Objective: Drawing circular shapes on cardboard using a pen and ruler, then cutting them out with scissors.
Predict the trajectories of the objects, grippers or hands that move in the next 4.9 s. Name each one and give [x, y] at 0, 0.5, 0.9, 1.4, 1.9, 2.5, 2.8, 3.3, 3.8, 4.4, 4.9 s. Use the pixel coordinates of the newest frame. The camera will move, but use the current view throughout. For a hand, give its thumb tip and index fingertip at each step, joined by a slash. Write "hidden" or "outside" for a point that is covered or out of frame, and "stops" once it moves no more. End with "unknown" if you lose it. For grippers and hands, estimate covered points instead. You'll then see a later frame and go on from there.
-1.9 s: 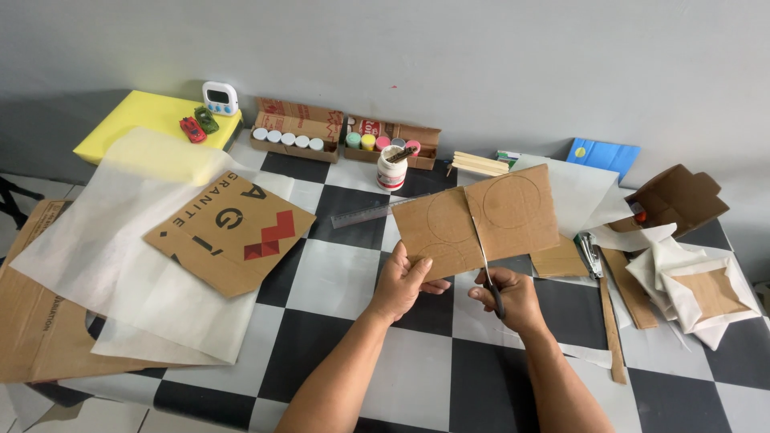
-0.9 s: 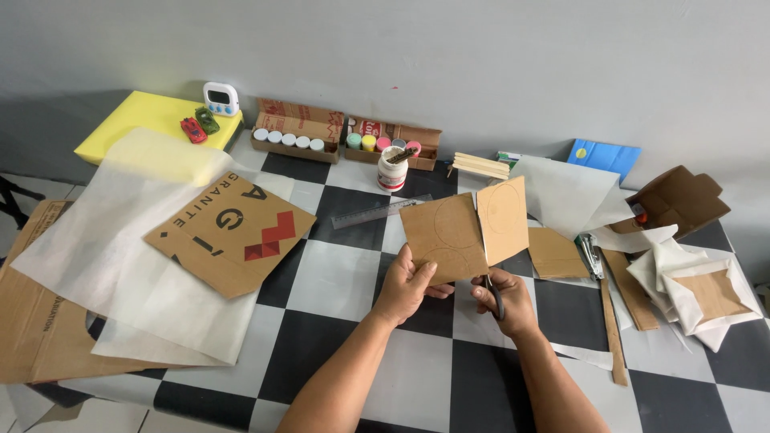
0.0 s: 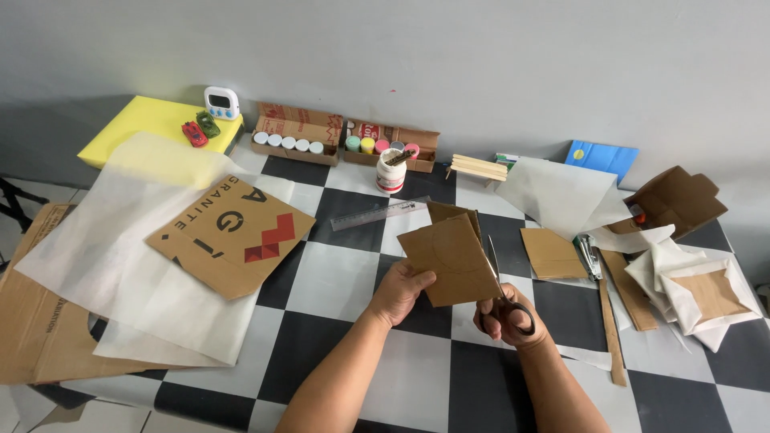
black-handled scissors: [499, 292] [506, 270] [536, 264] [525, 266] [519, 273] stops
cardboard square with drawn circles: [450, 260] [423, 240] [422, 244] [433, 246] [412, 226] [443, 228] [520, 237] [553, 250] [553, 250] [523, 245] [553, 249]
cardboard square printed with M: [457, 214] [460, 237] [451, 254] [430, 205] [439, 221] [441, 188] [492, 236] hidden hidden hidden hidden
left hand: [442, 275]/[441, 255] [410, 252]/[407, 251] [403, 240]/[409, 233] [423, 260]/[422, 273] [397, 224]/[386, 214] [433, 239]/[423, 232] [442, 247]/[429, 233] [398, 247]/[388, 229] [386, 237]/[369, 217] [388, 243]/[378, 228] [391, 243]/[380, 228]
right hand: [521, 320]/[484, 313] [482, 288]/[498, 268] [513, 278]/[532, 263] [519, 293]/[532, 264] [514, 273]/[527, 266] [470, 257]/[481, 233] [552, 254]/[558, 237] [492, 257]/[500, 244] [527, 261]/[559, 244] [528, 260]/[556, 245] [564, 234]/[577, 226]

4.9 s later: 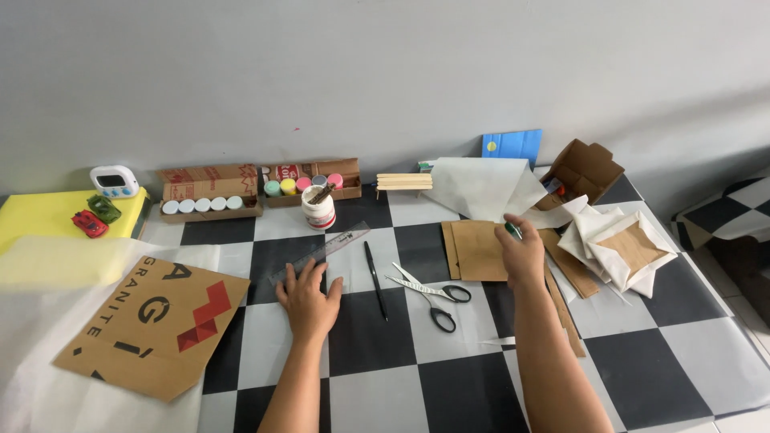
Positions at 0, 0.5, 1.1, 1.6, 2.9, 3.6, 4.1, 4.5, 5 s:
black-handled scissors: [427, 292] [427, 292] [455, 296] [519, 303] stops
cardboard square with drawn circles: [482, 250] [482, 250] [482, 250] [482, 250] [495, 240] [366, 301] [367, 306] [388, 299] [407, 294]
cardboard square printed with M: hidden hidden hidden hidden [479, 246] [494, 242] stops
small translucent paper sheet: [484, 186] [481, 189] [411, 257] [402, 289] [390, 295] [388, 299] [390, 293] [373, 301] [371, 303]
black pen: [375, 279] [350, 257] [319, 254] stops
left hand: [339, 280]/[325, 267] [372, 299]/[362, 278] [345, 292]/[351, 292] [383, 307]/[360, 276] [354, 338]/[349, 280] [329, 305]/[317, 276] [382, 336]/[365, 282] [398, 332]/[383, 271] [417, 326]/[403, 277]
right hand: [498, 226]/[508, 215] [522, 183]/[534, 177] [425, 316]/[416, 312] [504, 258]/[516, 247] [497, 265]/[535, 224] [397, 328]/[377, 265] [432, 265]/[423, 252] [421, 285]/[414, 271] [443, 272]/[439, 262]

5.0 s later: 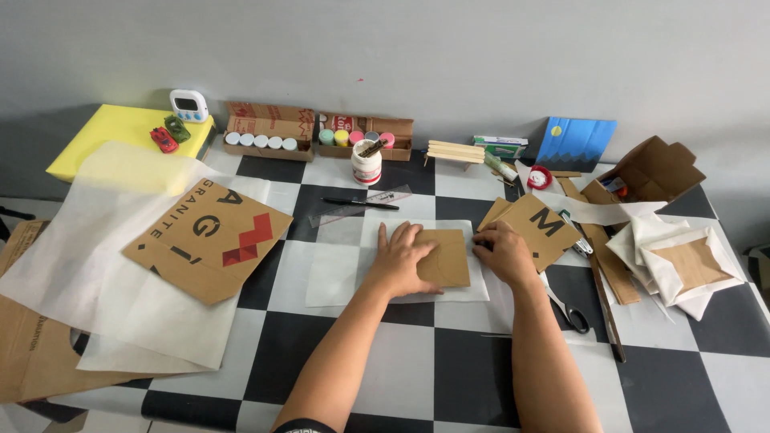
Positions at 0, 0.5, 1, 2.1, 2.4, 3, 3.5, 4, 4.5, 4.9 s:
cardboard square with drawn circles: [438, 257] [433, 260] [433, 260] [433, 260] [433, 260] [438, 290] [429, 330] [431, 323] [404, 317] [386, 297]
small translucent paper sheet: [399, 262] [400, 264] [397, 263] [389, 262] [388, 261] [402, 267] [416, 279] [451, 293] [452, 296] [435, 297]
black pen: [361, 203] [361, 203] [361, 203] [361, 203] [361, 203] [361, 203] [361, 203] [438, 206] [457, 206] [475, 211]
clear plastic ruler: [361, 206] [361, 206] [361, 206] [361, 206] [361, 206] [361, 206] [361, 206] [438, 207] [455, 206] [471, 201]
narrow white paper strip: [573, 337] [573, 337] [573, 337] [573, 337] [573, 337] [573, 337] [573, 337] [573, 337] [492, 364] [398, 395]
left hand: [441, 293]/[436, 245] [445, 289]/[438, 247] [445, 289]/[440, 247] [475, 282]/[439, 243] [471, 283]/[453, 240] [463, 336]/[476, 299] [475, 343]/[469, 346] [429, 352]/[429, 352] [365, 310]/[366, 301] [355, 299]/[355, 283]
right hand: [476, 250]/[474, 240] [486, 247]/[487, 230] [476, 248]/[471, 245] [454, 265]/[457, 237] [450, 263]/[457, 231] [448, 254]/[441, 233] [457, 310]/[465, 301] [449, 294]/[441, 279] [427, 312]/[422, 293] [394, 310]/[396, 282]

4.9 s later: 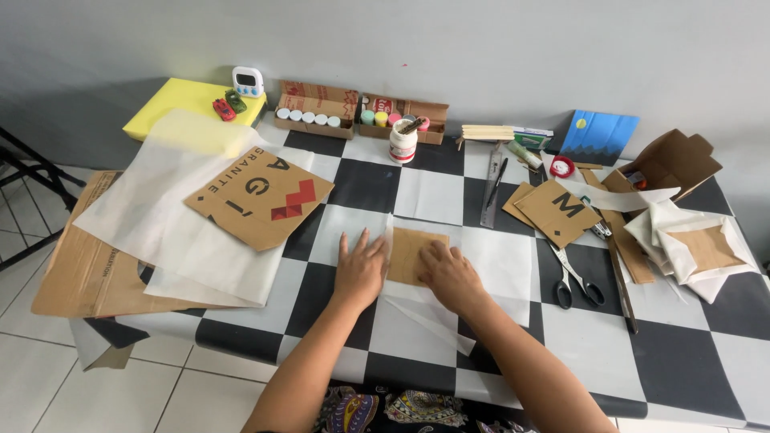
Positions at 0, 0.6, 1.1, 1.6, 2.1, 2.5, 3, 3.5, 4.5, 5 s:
cardboard square with drawn circles: [417, 257] [404, 227] [423, 229] stops
small translucent paper sheet: [460, 267] [440, 240] [459, 243] stops
left hand: [387, 261]/[387, 248] [387, 234]/[383, 209] [411, 238]/[399, 214] [413, 237]/[401, 212] [413, 237]/[401, 211] [414, 238]/[402, 213] [416, 238]/[404, 213] [414, 233]/[403, 213] [434, 253]/[433, 230] [436, 250]/[431, 228]
right hand: [420, 277]/[423, 253] [429, 241]/[430, 223] [487, 240]/[491, 221] [488, 241]/[494, 222] [489, 242]/[494, 222] [492, 242]/[496, 221] [493, 242]/[498, 222] [492, 243]/[497, 223] [547, 254]/[555, 234] [564, 300]/[577, 281]

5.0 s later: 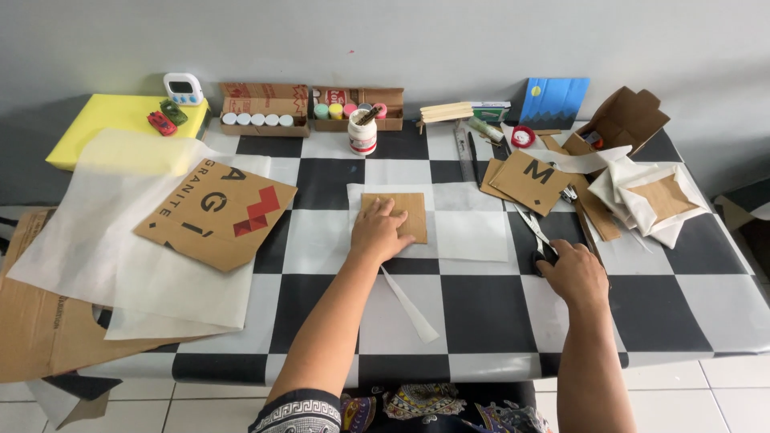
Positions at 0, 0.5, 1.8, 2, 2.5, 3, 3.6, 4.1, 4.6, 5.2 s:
black-handled scissors: [540, 238] [529, 253] [546, 170] stops
cardboard square with drawn circles: [395, 218] [395, 218] [395, 218] [395, 218] [395, 218] [395, 218] [386, 220] [356, 220] stops
clear plastic ruler: [464, 153] [464, 153] [465, 150] [466, 151] [526, 111] [430, 221] stops
left hand: [414, 237]/[406, 216] [410, 237]/[406, 214] [409, 222]/[400, 223] [410, 237]/[402, 226] [412, 238]/[399, 217] [399, 218]/[400, 211] [400, 234]/[398, 211] [432, 253]/[432, 200] [432, 259]/[431, 208] [434, 258]/[431, 207]
right hand: [543, 266]/[553, 245] [528, 260]/[535, 246] [470, 178]/[471, 174] [466, 173]/[472, 169] [533, 129]/[535, 112] [439, 222]/[438, 208] [435, 237]/[433, 209] [430, 237]/[432, 209] [465, 223]/[465, 205] [477, 176]/[480, 168]

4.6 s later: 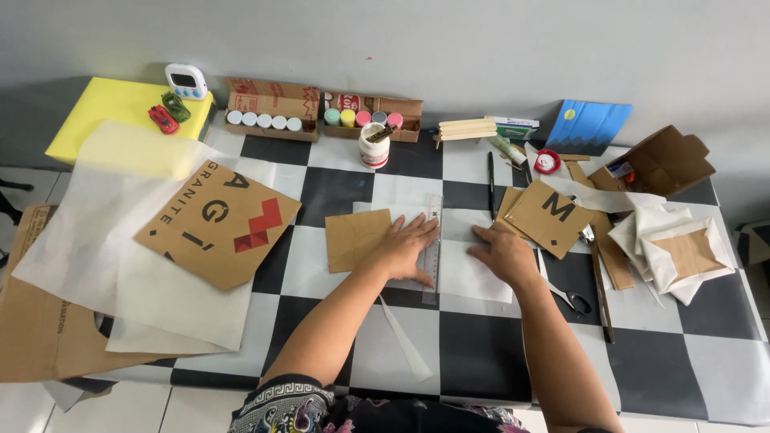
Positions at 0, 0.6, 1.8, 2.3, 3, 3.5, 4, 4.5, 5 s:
black pen: [491, 184] [493, 178] [483, 220] [482, 221] [483, 223] [476, 231] [476, 315] [481, 226] [469, 267]
right hand: [472, 251]/[475, 229] [491, 198]/[495, 188] [458, 212]/[463, 211] [459, 215]/[463, 214] [456, 216]/[461, 215] [455, 223]/[456, 221] [452, 298]/[452, 300] [458, 216]/[459, 211] [452, 253]/[451, 251]

